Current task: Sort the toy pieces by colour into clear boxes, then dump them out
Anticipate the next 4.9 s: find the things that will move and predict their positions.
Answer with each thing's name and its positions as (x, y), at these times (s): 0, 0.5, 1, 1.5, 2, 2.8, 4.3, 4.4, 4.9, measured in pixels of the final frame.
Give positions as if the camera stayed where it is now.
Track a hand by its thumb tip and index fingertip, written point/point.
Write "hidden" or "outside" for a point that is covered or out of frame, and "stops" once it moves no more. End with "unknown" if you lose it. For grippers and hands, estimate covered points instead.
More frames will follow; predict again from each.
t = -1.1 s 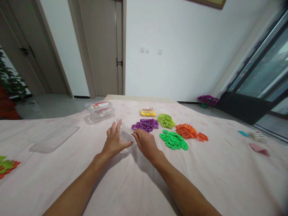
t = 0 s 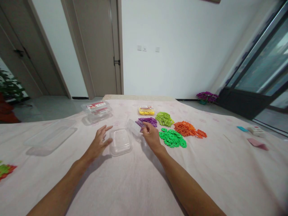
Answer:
clear plastic box: (120, 142) (111, 147) (140, 141) (126, 139) (131, 145) (130, 147) (126, 146) stops
clear lid with label: (136, 128) (128, 132) (94, 135) stops
left hand: (112, 138)/(111, 127) (102, 126)/(103, 122) (130, 134)/(127, 133) (118, 138)/(115, 139) (117, 139)/(117, 142) (119, 142)/(118, 133) (115, 139)/(115, 131) (115, 139)/(115, 132) (113, 137)/(113, 131)
right hand: (145, 128)/(142, 123) (139, 133)/(139, 129) (148, 130)/(148, 128) (149, 127)/(145, 127) (146, 131)/(144, 127) (147, 130)/(141, 130) (147, 133)/(144, 128) (147, 132)/(146, 126) (142, 134)/(140, 125)

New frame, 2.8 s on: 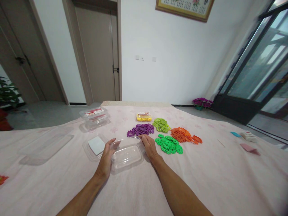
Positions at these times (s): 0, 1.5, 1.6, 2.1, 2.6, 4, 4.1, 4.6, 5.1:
clear plastic box: (127, 154) (123, 153) (123, 153) (122, 152) (121, 151) (120, 152) (121, 152) (121, 152) (119, 152)
purple square frame piece: hidden hidden hidden hidden hidden (140, 134) (142, 129) (121, 149) (121, 149)
left hand: (116, 149)/(115, 140) (112, 146)/(112, 138) (112, 146)/(112, 139) (110, 144)/(110, 138) (110, 142)/(110, 138) (109, 142)/(109, 139) (109, 142)/(110, 139) (110, 141)/(111, 139) (107, 142)/(107, 140)
right hand: (143, 137)/(138, 136) (144, 140)/(141, 135) (144, 139)/(143, 132) (139, 141)/(137, 132) (137, 138)/(132, 132) (141, 134)/(140, 130) (143, 130)/(143, 127) (134, 132)/(131, 130) (132, 140)/(130, 133)

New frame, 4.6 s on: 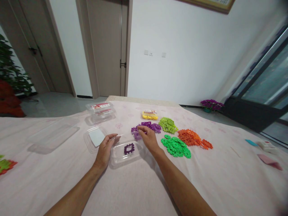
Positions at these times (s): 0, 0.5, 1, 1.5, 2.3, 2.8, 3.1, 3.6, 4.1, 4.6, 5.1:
purple gear piece: hidden hidden (145, 128) (119, 151) stops
bunch of flat purple pieces: hidden hidden hidden hidden (143, 132) (144, 127) (139, 138) (135, 142) (133, 145) stops
dark violet toy piece: hidden hidden hidden hidden hidden hidden hidden hidden hidden (143, 137) (139, 127)
right hand: (140, 131)/(137, 128) (137, 139)/(136, 131) (147, 130)/(147, 124) (135, 135)/(131, 131) (143, 135)/(142, 130) (148, 124)/(145, 127) (143, 133)/(140, 136) (139, 132)/(136, 132) (147, 131)/(146, 126) (141, 140)/(140, 136) (142, 127)/(140, 125)

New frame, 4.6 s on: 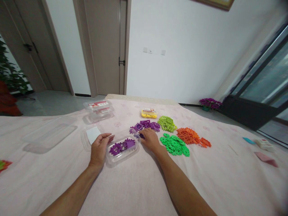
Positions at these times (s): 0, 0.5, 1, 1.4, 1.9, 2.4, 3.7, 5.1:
dark violet toy piece: (141, 136) (137, 125) (126, 149) (126, 149) (126, 149) hidden hidden hidden
purple gear piece: hidden hidden (144, 136) (142, 135) (142, 127) (117, 148) stops
purple toothed piece: hidden (133, 130) (133, 130) (133, 130) (133, 130) (133, 130) (134, 130) (128, 142)
right hand: (140, 139)/(139, 134) (140, 126)/(138, 124) (144, 134)/(143, 129) (143, 136)/(143, 135) (145, 123)/(141, 124) (143, 128)/(140, 125) (135, 131)/(138, 126) (134, 138)/(133, 138)

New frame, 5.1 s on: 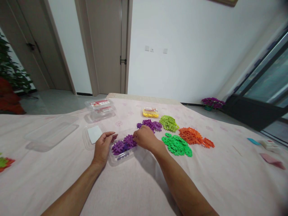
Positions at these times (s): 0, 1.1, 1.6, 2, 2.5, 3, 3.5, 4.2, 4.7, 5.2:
bunch of purple gear pieces: hidden (152, 128) (150, 125) (152, 129) (151, 126) (118, 147) stops
small purple toy piece: hidden hidden hidden hidden hidden hidden hidden (149, 126) (144, 128) (139, 129)
right hand: (136, 137)/(135, 137) (152, 127)/(154, 124) (152, 125)/(153, 125) (152, 127)/(155, 128) (152, 125)/(152, 123) (132, 135)/(130, 130) (133, 134)/(129, 135) (150, 126)/(152, 120) unknown

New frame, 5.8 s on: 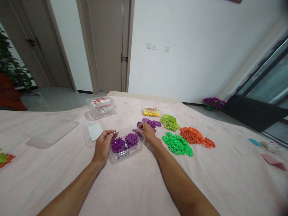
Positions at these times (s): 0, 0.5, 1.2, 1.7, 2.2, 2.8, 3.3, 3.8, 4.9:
small purple toy piece: (137, 130) (138, 133) (140, 137) (132, 140) hidden hidden hidden hidden hidden
purple rectangular frame piece: hidden hidden hidden hidden hidden (150, 126) (151, 124) (135, 125) (126, 143)
right hand: (138, 130)/(139, 127) (138, 134)/(139, 132) (135, 133)/(134, 133) (138, 125)/(137, 122) (142, 124)/(139, 124) (150, 127)/(148, 123) (155, 119)/(153, 119) (137, 121)/(136, 123) (146, 134)/(146, 131)

